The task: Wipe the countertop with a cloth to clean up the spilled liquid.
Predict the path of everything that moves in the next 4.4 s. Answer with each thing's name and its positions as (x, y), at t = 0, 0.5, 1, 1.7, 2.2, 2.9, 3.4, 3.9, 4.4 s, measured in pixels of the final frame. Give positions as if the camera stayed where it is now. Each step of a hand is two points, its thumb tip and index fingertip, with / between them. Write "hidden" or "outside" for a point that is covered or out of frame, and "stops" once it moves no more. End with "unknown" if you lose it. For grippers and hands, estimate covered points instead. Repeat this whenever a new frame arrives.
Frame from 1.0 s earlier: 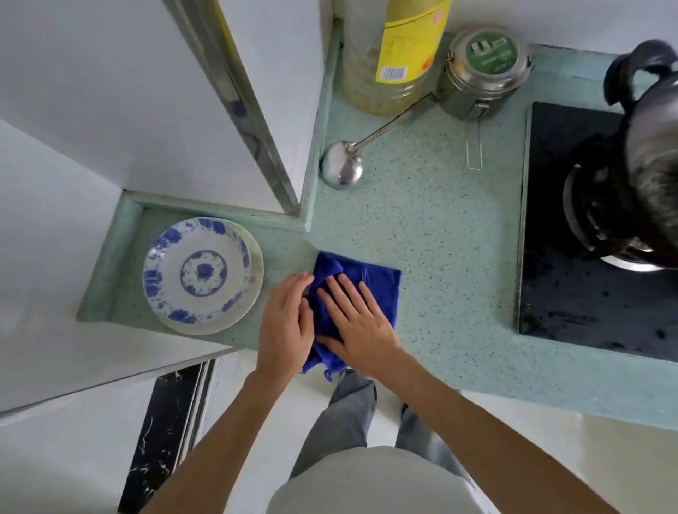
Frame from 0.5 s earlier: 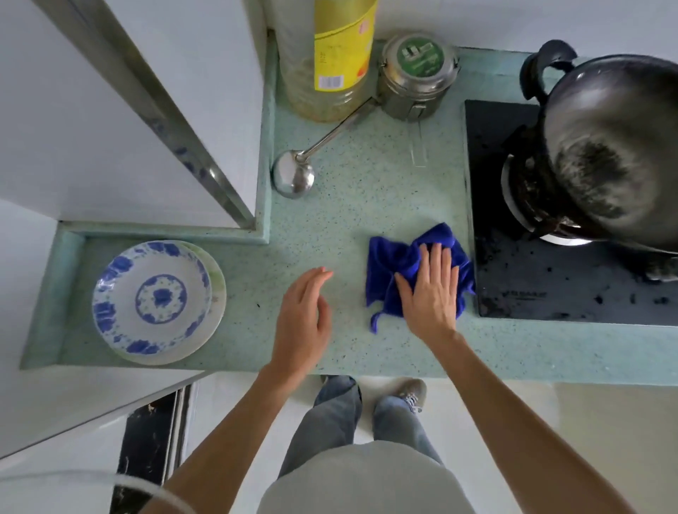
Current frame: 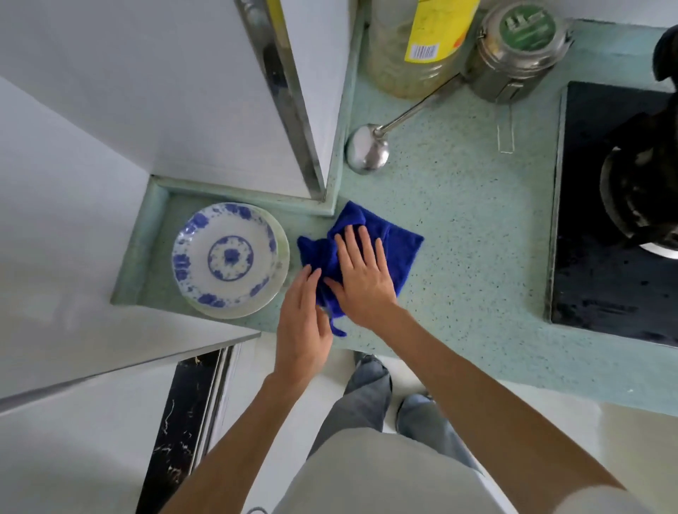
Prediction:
blue cloth: (360, 260) (475, 306) (422, 247) (502, 308) (586, 345) outside outside outside outside
left hand: (315, 309)/(314, 274) (401, 336)/(422, 307) (311, 329)/(317, 301) (421, 315)/(427, 288) (577, 400)/(586, 374) outside outside outside outside
right hand: (328, 278)/(343, 238) (455, 315)/(477, 286) (384, 253)/(418, 220) (489, 312)/(511, 287) (592, 355)/(607, 339) outside outside unknown

